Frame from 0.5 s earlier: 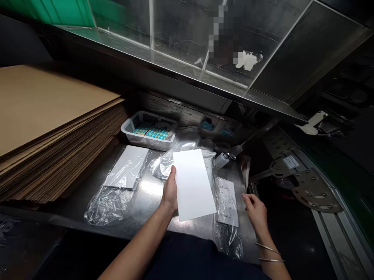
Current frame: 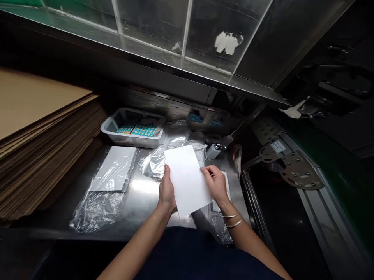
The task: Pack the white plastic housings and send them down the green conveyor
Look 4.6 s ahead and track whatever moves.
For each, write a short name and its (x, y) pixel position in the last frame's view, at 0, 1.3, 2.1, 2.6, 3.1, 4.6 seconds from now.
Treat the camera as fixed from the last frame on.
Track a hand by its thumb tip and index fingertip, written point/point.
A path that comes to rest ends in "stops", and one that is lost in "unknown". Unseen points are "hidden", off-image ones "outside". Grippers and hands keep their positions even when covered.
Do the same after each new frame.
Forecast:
white plastic housing: (187, 180) (205, 182) (195, 187) (193, 186) (197, 183) (179, 177)
left hand: (168, 167)/(181, 168) (218, 221)/(198, 175) (197, 183)/(196, 178) (177, 168)/(186, 176) (175, 178)/(182, 180) (171, 188)/(170, 175)

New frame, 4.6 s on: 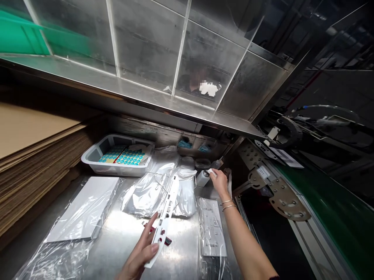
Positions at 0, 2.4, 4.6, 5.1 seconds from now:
white plastic housing: (164, 219) (97, 275) (214, 224) (214, 224)
white plastic housing: (266, 151) (266, 151) (266, 151) (281, 152)
clear plastic bag: hidden (149, 204) (215, 235) (215, 235)
left hand: (153, 238)/(155, 215) outside unknown
right hand: (211, 173)/(210, 170) (141, 211)/(144, 210) unknown

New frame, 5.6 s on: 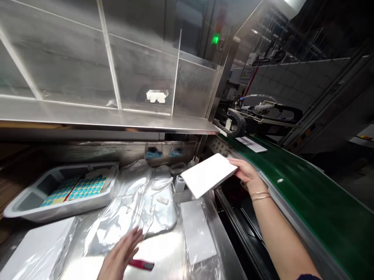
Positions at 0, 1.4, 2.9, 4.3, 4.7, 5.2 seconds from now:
white plastic housing: (209, 174) (135, 249) (160, 266) (144, 258) (143, 263) (140, 263)
right hand: (231, 162)/(227, 159) (154, 263)/(151, 261) (157, 272)/(156, 251) outside outside outside

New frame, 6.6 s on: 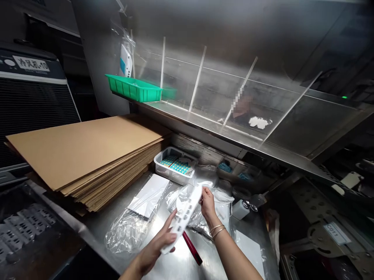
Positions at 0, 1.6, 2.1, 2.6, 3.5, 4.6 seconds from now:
white plastic housing: (182, 218) hidden hidden hidden (156, 192) (156, 192)
white plastic housing: outside outside outside outside (205, 222) (227, 236)
clear plastic bag: (193, 201) hidden hidden hidden (145, 209) (145, 209)
right hand: (204, 186)/(202, 190) (357, 243)/(350, 237) outside outside (215, 277)/(224, 237) unknown

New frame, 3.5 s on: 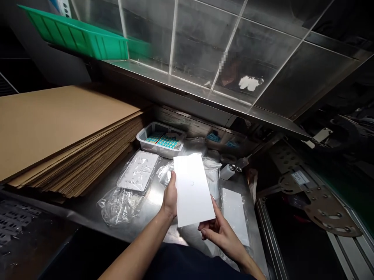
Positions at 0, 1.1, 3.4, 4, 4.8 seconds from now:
white plastic housing: (193, 189) (222, 194) (200, 207) (207, 203) (210, 202)
left hand: (176, 173)/(195, 177) (226, 219)/(208, 182) (187, 191)/(186, 193) (207, 203)/(207, 193) (177, 188)/(174, 181)

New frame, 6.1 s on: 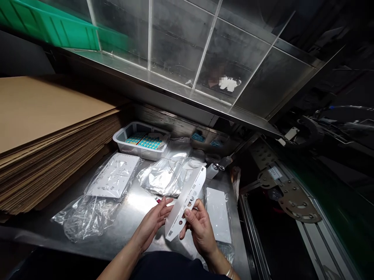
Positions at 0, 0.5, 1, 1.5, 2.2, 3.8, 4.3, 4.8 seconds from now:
white plastic housing: (186, 202) (170, 200) (166, 190) (167, 188) (108, 221) (131, 193) (216, 199) (219, 204)
clear plastic bag: hidden hidden hidden hidden (157, 177) (125, 205) (211, 219) (218, 215)
small white wipe: hidden (198, 180) (180, 190) (158, 213) (191, 180) stops
left hand: (163, 198)/(173, 199) (157, 218)/(154, 194) (156, 211)/(150, 191) (157, 215)/(148, 192) (89, 241)/(94, 222) unknown
right hand: (189, 208)/(188, 209) (194, 179)/(193, 181) (178, 196)/(174, 188) (168, 208)/(158, 207) (157, 189)/(154, 191) (105, 238)/(94, 245) (206, 198)/(204, 190) (208, 201)/(212, 193)

